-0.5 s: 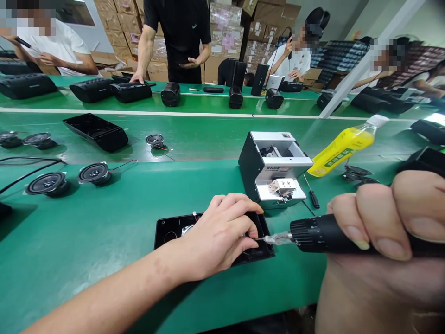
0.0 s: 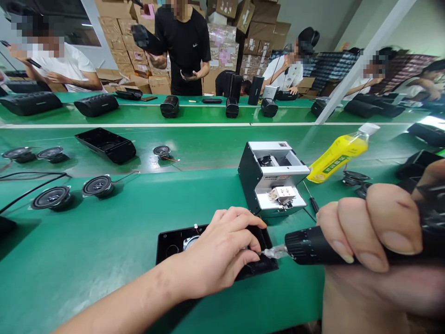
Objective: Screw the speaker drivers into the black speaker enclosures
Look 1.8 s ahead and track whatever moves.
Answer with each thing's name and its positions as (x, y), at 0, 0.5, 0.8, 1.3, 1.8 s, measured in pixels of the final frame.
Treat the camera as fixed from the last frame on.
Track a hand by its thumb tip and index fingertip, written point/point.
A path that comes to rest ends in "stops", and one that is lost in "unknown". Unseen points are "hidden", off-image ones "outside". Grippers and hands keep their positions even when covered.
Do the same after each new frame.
black electric screwdriver: hidden (352, 221) (318, 220) (314, 220) (312, 236)
left hand: (258, 256)/(259, 263) (242, 301)/(240, 239) (228, 283)/(238, 242) (228, 284)/(238, 244) (231, 281)/(237, 245)

